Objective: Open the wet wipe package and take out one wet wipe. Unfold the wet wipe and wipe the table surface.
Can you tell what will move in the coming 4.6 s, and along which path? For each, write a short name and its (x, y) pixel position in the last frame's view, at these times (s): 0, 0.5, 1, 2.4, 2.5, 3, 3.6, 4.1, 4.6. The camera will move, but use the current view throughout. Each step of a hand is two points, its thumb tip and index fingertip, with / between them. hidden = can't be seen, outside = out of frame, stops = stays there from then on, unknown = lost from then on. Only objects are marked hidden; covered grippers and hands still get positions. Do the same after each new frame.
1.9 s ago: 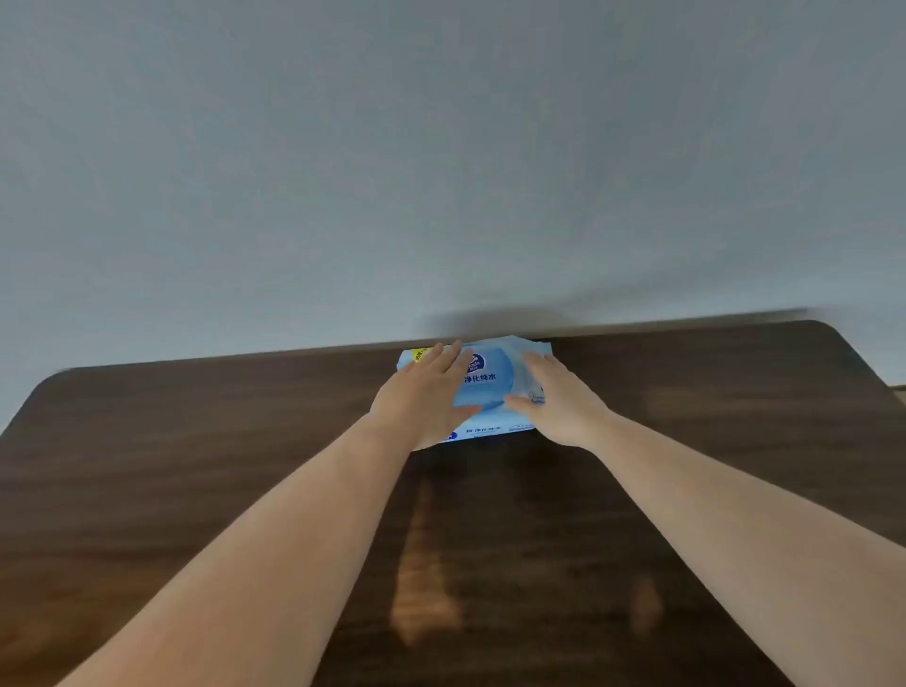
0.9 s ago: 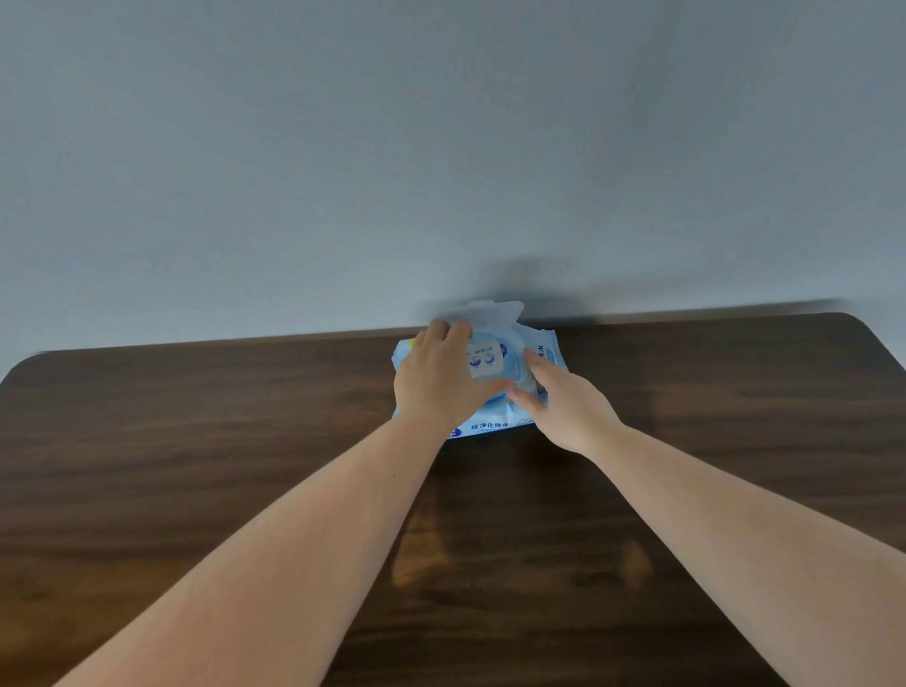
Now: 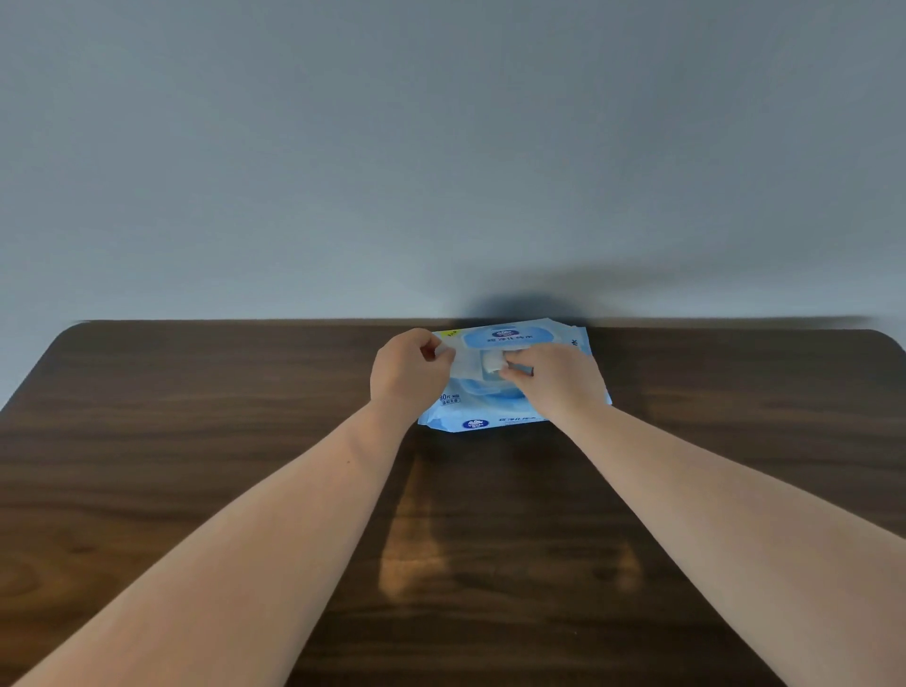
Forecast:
blue wet wipe package: (505, 375) (502, 372) (488, 358) stops
white wet wipe: (493, 361) (508, 337) (399, 355) (203, 466) (184, 467) (171, 481) (177, 421) (114, 472) (115, 452)
left hand: (445, 345)/(442, 357) (441, 352)/(428, 335) (406, 341)/(408, 350) (205, 432)/(212, 427) (183, 430)/(188, 434) (158, 449)/(168, 446) (109, 480)/(95, 475) (111, 583)/(15, 543) (116, 582)/(18, 544)
right hand: (504, 356)/(505, 352) (515, 324)/(521, 332) (408, 324)/(420, 341) (174, 391)/(211, 413) (159, 394)/(201, 410) (178, 455)/(180, 446) (199, 364)/(198, 362) (111, 481)/(154, 425) (61, 483)/(96, 425)

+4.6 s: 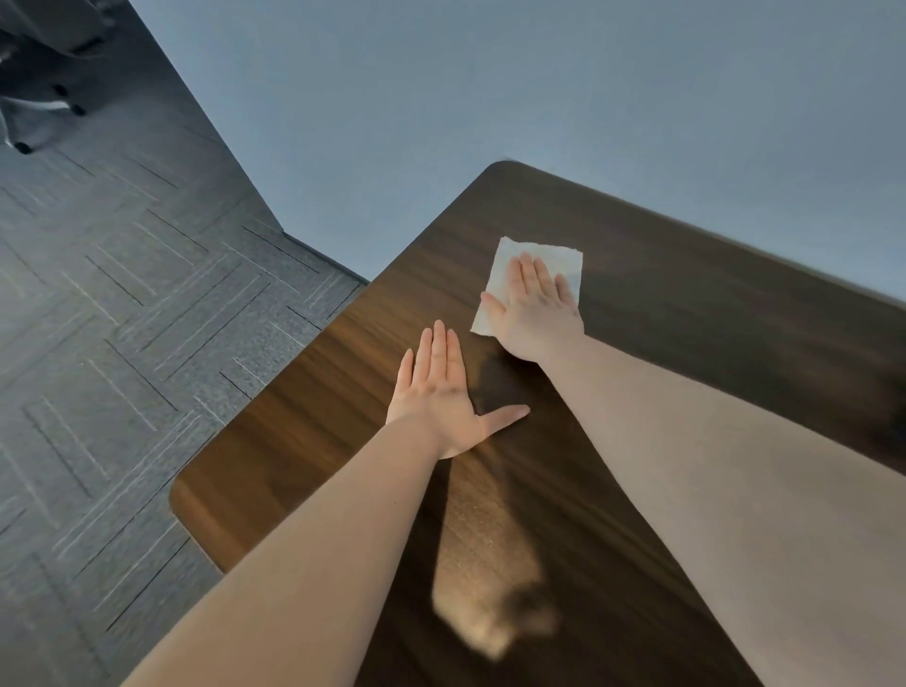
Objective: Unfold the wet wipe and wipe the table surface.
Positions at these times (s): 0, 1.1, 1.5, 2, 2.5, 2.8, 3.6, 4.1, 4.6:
white wet wipe: (529, 288) outside outside outside (711, 400) (557, 328) outside outside (590, 424)
left hand: (526, 401)/(454, 325) outside outside outside (595, 475)/(515, 360) (557, 469)/(490, 361) outside outside (485, 511)/(404, 398)
right hand: (489, 292)/(518, 257) outside outside outside (661, 392)/(701, 350) (514, 330)/(542, 290) outside outside (540, 424)/(577, 372)

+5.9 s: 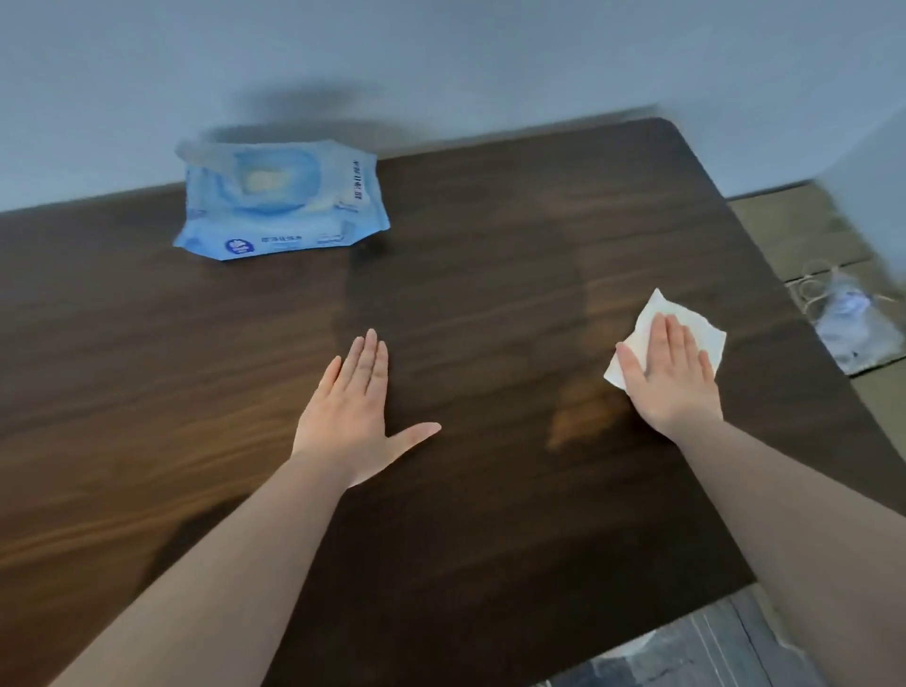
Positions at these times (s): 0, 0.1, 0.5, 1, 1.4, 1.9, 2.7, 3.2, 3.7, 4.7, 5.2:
white wet wipe: (667, 347) (690, 342) (550, 347) outside outside (364, 395) (707, 402) (317, 494) outside (588, 411) (713, 403)
left hand: (437, 417)/(379, 331) (445, 411)/(380, 327) (408, 427)/(345, 338) outside outside (166, 563)/(85, 487) (498, 463)/(443, 377) (123, 664)/(16, 600) outside (347, 544)/(269, 454) (441, 492)/(361, 405)
right hand: (623, 344)/(662, 314) (647, 341)/(685, 314) (505, 349)/(544, 310) outside outside (319, 423)/(343, 356) (660, 401)/(694, 364) (266, 539)/(278, 453) outside (545, 425)/(576, 373) (666, 402)/(706, 368)

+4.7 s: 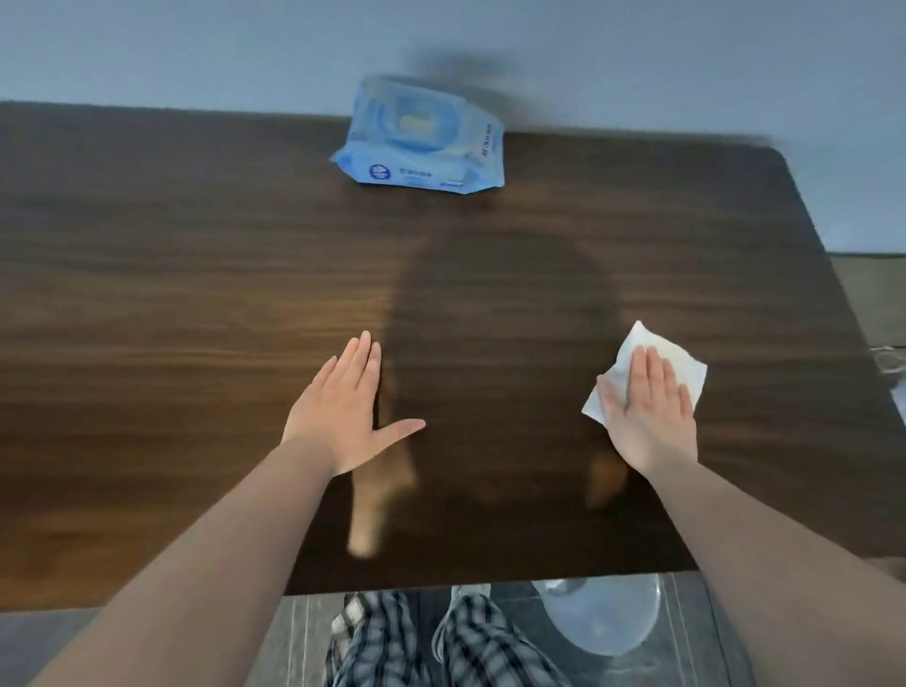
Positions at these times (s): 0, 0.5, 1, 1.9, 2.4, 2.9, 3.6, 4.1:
white wet wipe: (646, 378) (765, 404) (401, 354) (32, 479) (515, 424) (732, 477) (315, 465) (127, 476)
left hand: (423, 415)/(373, 335) (504, 402)/(452, 319) (276, 442)/(200, 367) outside (331, 465)/(289, 381) (487, 471)/(437, 377) (163, 510)/(112, 418) (62, 566)/(16, 469)
right hand: (603, 380)/(641, 346) (720, 391)/(765, 375) (356, 367)/(390, 316) outside (471, 438)/(503, 379) (685, 465)/(732, 437) (259, 492)/(291, 418) (59, 518)/(90, 439)

